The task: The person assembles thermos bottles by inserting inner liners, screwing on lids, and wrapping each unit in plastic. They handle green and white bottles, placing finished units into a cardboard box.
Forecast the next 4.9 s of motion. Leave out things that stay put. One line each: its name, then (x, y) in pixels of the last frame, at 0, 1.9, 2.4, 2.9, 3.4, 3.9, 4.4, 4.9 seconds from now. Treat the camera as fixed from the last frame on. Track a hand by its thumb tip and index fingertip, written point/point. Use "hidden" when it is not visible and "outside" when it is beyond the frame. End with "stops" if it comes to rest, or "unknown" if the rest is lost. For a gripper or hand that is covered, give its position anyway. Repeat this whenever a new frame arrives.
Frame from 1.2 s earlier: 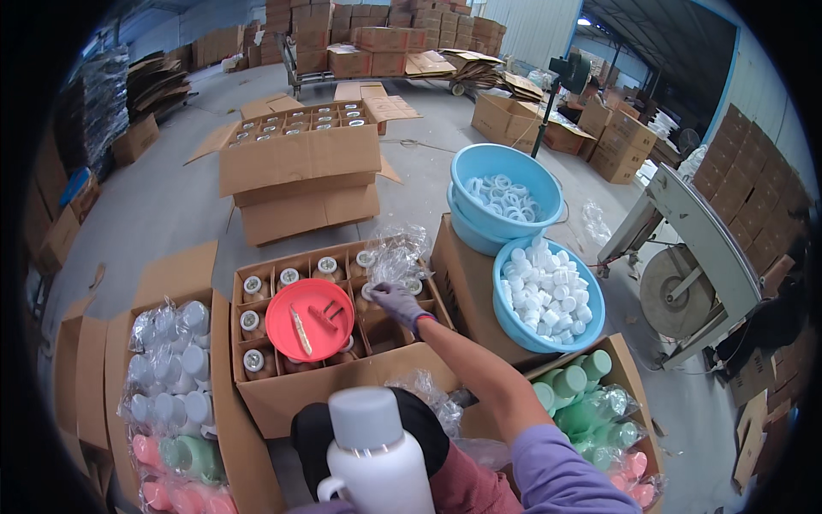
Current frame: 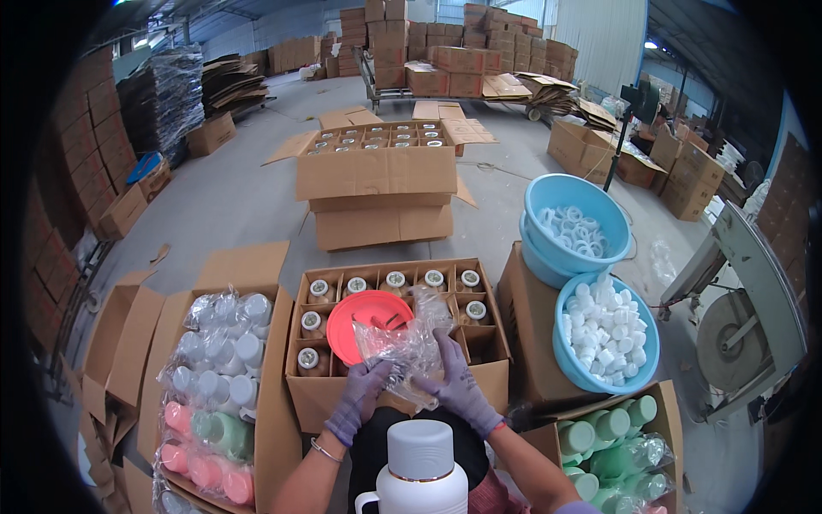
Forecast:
white thermos bottle: (421, 481) (650, 471) (610, 469) stops
clear plastic bag: (402, 347) (664, 469) (619, 467) stops
green thermos body: hidden (565, 483) (565, 483) (622, 466) (459, 413) (428, 496) (441, 509) outside
green cup lid: hidden (577, 487) (577, 487) (671, 469) outside (613, 344) (634, 361) (634, 361)
green threaded base cap: hidden hidden hidden hidden hidden (422, 451) (423, 460) (413, 471)
left hand: (387, 362)/(398, 367) (395, 445)/(426, 432) (394, 449)/(423, 441) (553, 456)/(561, 460) (384, 333)/(425, 333) (373, 405)/(394, 432) (375, 469)/(376, 446) (380, 462)/(410, 423)
right hand: (417, 369)/(436, 332) (627, 489)/(622, 487) (577, 508)/(592, 475) (656, 497)/(686, 437) outside (605, 357)/(618, 324) (456, 479)/(448, 423) (419, 513)/(412, 492)

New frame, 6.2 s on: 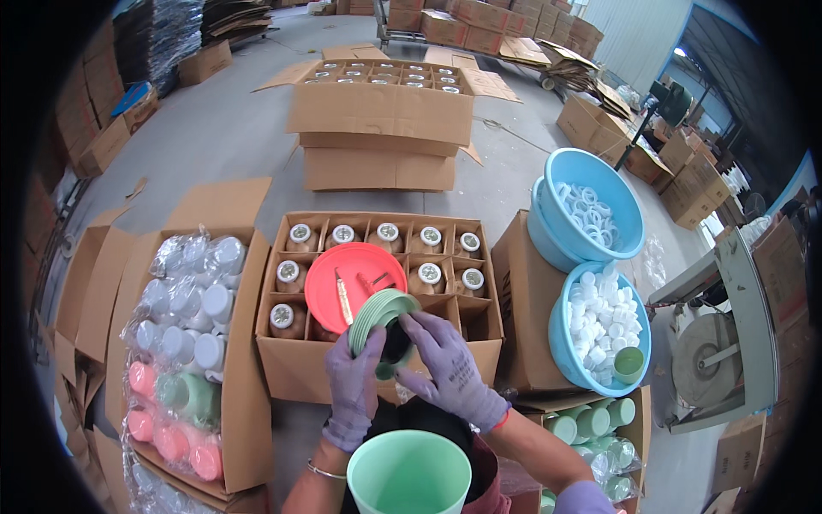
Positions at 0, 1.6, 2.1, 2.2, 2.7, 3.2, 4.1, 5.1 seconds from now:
green thermos body: (408, 478) (408, 478) (407, 490) (405, 492) (436, 500) (449, 495) (439, 485) outside
green threaded base cap: (384, 330) (302, 419) (418, 457) (415, 461) (490, 500) (526, 503) (522, 486) outside
glass inner liner: (471, 281) (410, 455) hidden hidden hidden hidden hidden hidden
left hand: (378, 330)/(384, 328) (298, 439)/(302, 411) (399, 496)/(411, 451) (400, 502)/(409, 464) (399, 465)/(388, 429) outside/(417, 503) (398, 493)/(391, 468) outside
right hand: (409, 360)/(405, 326) (411, 474)/(399, 446) (458, 432)/(431, 419) (449, 440)/(419, 431) outside/(505, 492) (531, 496)/(520, 467) (547, 507)/(503, 453) outside

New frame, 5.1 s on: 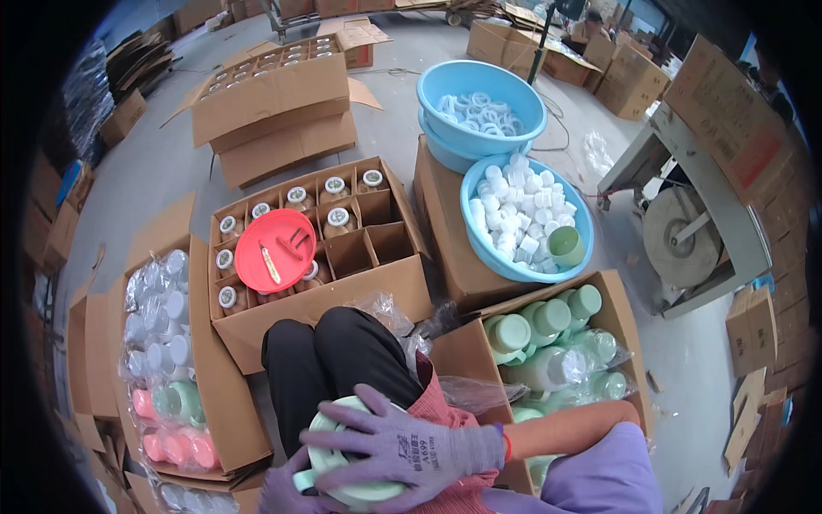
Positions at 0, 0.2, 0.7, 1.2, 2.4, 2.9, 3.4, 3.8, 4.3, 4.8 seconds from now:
green thermos body: (360, 475) (350, 458) (259, 367) (264, 371) (237, 370) (335, 444) (300, 413) stops
green cup lid: (565, 245) (565, 245) (565, 245) (565, 245) (336, 332) (323, 359) (280, 361) stops
green threaded base cap: (353, 443) (338, 408) (191, 368) (191, 386) hidden hidden hidden hidden hidden hidden
clear plastic bag: hidden hidden hidden hidden hidden hidden (349, 269) (327, 222) (255, 222) (230, 245)
left hand: (355, 504)/(327, 457) (335, 475)/(318, 447) (230, 413)/(246, 404) (242, 423)/(267, 411) (249, 418)/(272, 410) (293, 462)/(307, 460) (230, 294)/(230, 274) (336, 266)/(338, 258) (233, 222)/(212, 213) (258, 259)/(264, 259)
right hand: (373, 504)/(319, 478) (354, 457)/(311, 414) (500, 243)/(519, 230) (368, 341)/(358, 312) (340, 344)/(330, 282) (309, 276)/(311, 271) (356, 229)/(361, 239) (326, 165)/(319, 176) (323, 243)/(315, 248) (281, 267)/(296, 238)

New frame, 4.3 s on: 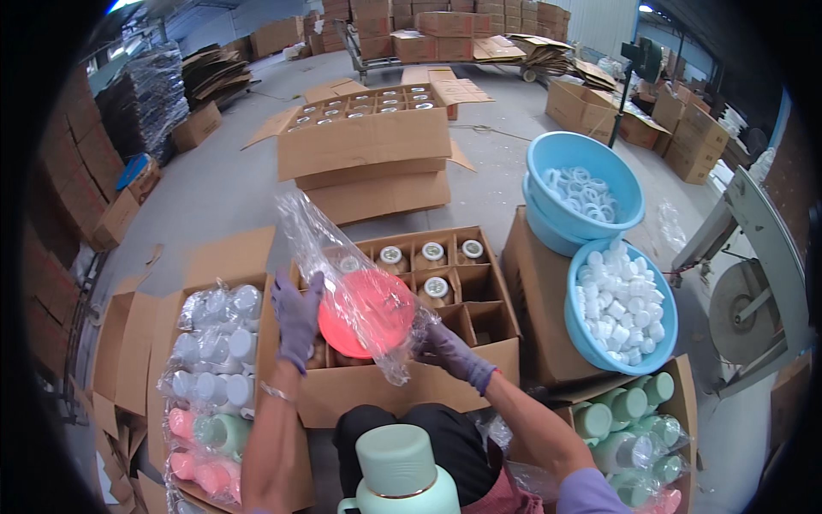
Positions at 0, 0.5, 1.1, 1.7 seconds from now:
clear plastic bag: (347, 283) (317, 303) (325, 327) (409, 413)
left hand: (325, 281)/(299, 264) (350, 325)/(356, 325) (348, 361)/(362, 362) (351, 509)/(365, 497)
right hand: (423, 319)/(409, 319) (375, 338)/(391, 306) (368, 368)/(379, 320) (486, 465)/(487, 464)

